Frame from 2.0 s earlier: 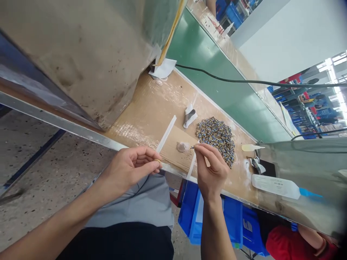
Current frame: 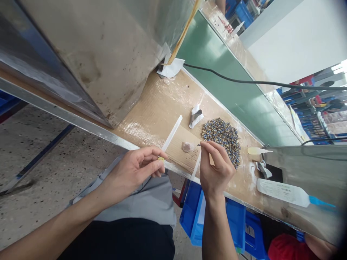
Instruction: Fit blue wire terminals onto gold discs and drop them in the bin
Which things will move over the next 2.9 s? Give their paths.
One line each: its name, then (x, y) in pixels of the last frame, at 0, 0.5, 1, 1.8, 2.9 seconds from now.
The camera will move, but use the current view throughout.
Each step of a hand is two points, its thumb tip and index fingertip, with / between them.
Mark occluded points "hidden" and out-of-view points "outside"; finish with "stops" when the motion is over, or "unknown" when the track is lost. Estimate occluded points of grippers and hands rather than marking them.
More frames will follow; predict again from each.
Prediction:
small gold disc: (161, 159) (163, 160) (171, 166) (172, 167) (182, 173)
small blue wire terminal: (199, 145) (198, 144) (197, 160) (203, 167) (203, 177)
left hand: (165, 161)/(167, 158) (166, 161)/(170, 158) (176, 170)/(178, 162) (178, 170)/(177, 171) (189, 178)/(190, 168)
right hand: (206, 148)/(201, 144) (204, 147)/(199, 142) (203, 163)/(202, 160) (207, 168)/(208, 163) (207, 177)/(210, 174)

